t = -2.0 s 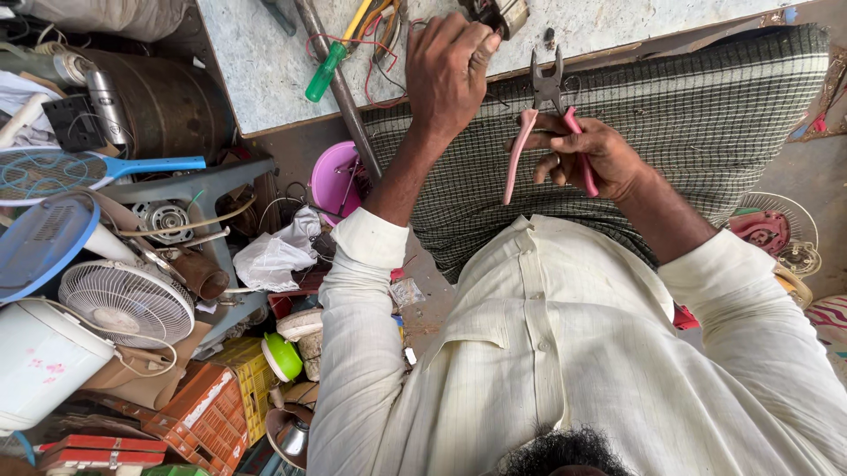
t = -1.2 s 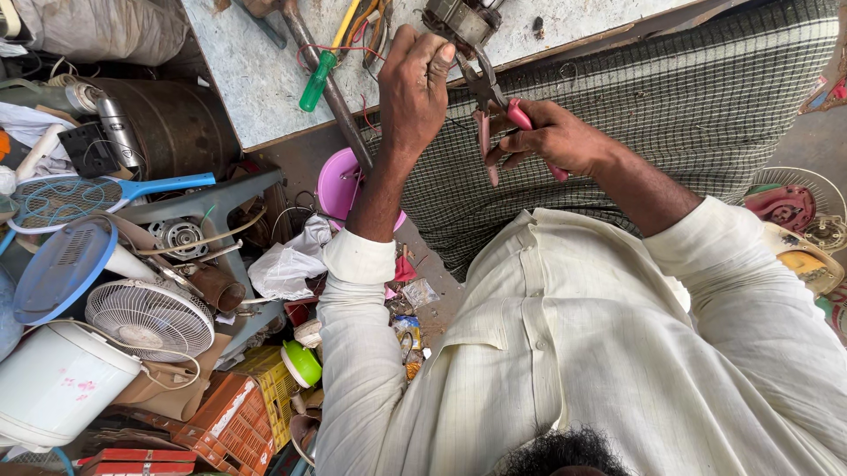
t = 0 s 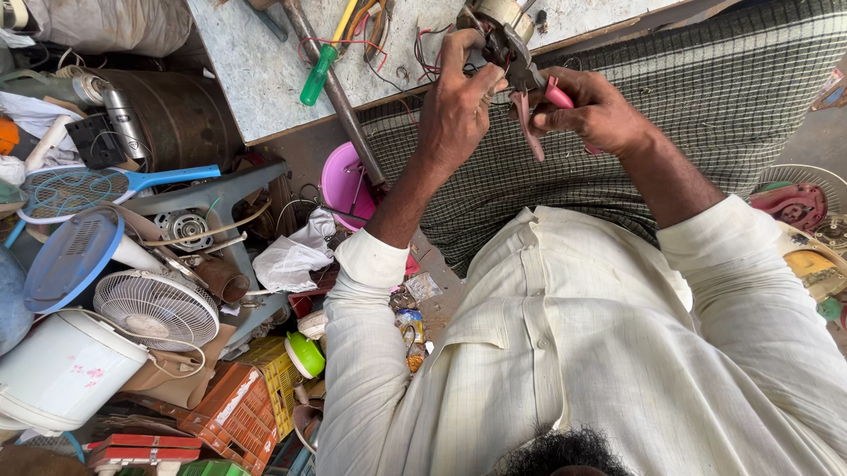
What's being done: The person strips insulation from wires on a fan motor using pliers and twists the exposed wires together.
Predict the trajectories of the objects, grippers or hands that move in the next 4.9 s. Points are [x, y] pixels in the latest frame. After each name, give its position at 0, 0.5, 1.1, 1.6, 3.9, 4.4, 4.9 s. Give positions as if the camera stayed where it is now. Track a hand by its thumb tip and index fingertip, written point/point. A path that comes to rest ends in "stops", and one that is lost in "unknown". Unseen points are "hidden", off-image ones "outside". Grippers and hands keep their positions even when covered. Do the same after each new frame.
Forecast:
pink-handled pliers: [535, 95] [521, 92] [547, 102] [549, 102] hidden [565, 20] [565, 20]
small metal fan motor: [499, 24] [497, 20] [526, 24] [530, 23] hidden hidden hidden
bunch of red and black wires: [423, 56] [423, 56] [423, 56] [423, 56] [423, 56] [423, 56] [409, 78]
left hand: [488, 85]/[500, 68] [496, 72]/[491, 71] [506, 73]/[513, 64] [513, 79]/[506, 77] [415, 47]/[358, 7] [352, 73]/[338, 39] [358, 49]/[346, 29]
right hand: [536, 127]/[526, 103] [516, 119]/[509, 97] [546, 127]/[528, 107] [542, 121]/[531, 113] outside [485, 131]/[486, 95] [428, 91]/[435, 90]

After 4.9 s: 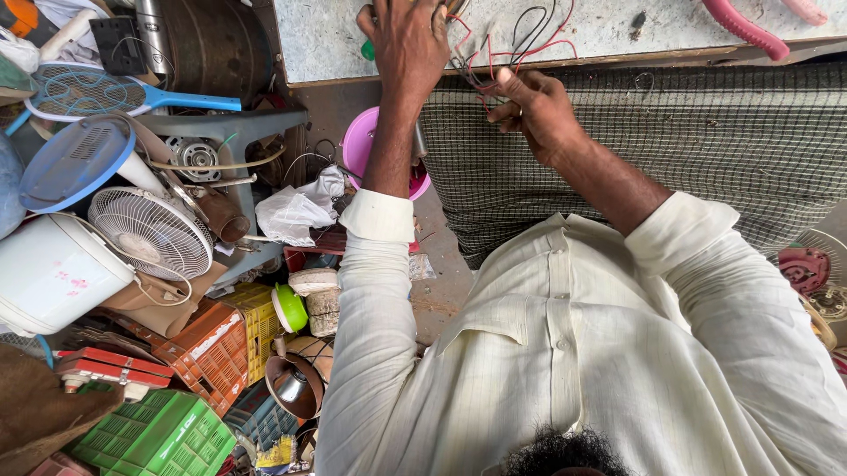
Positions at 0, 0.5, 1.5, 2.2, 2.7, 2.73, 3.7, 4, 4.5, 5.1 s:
bunch of red and black wires: [506, 56] [502, 56] [554, 29] [500, 61] [504, 75] [505, 74] [548, 136] [563, 137] [558, 142] [495, 129]
left hand: [438, 13]/outside [450, 30]/[440, 15] [535, 45]/outside [472, 76]/[473, 59] [526, 112]/[486, 101] [527, 109]/[484, 98] [533, 136]/[523, 103] [550, 169]/[536, 118] [538, 156]/[533, 136] [507, 130]/[516, 118]
right hand: [504, 76]/[503, 77] [504, 72]/[487, 79] [582, 7]/[587, 3] [529, 75]/[525, 32] [540, 82]/[529, 62] [540, 82]/[530, 63] [555, 174]/[548, 159] [562, 148]/[589, 111] [577, 166]/[558, 114] [586, 130]/[583, 102]

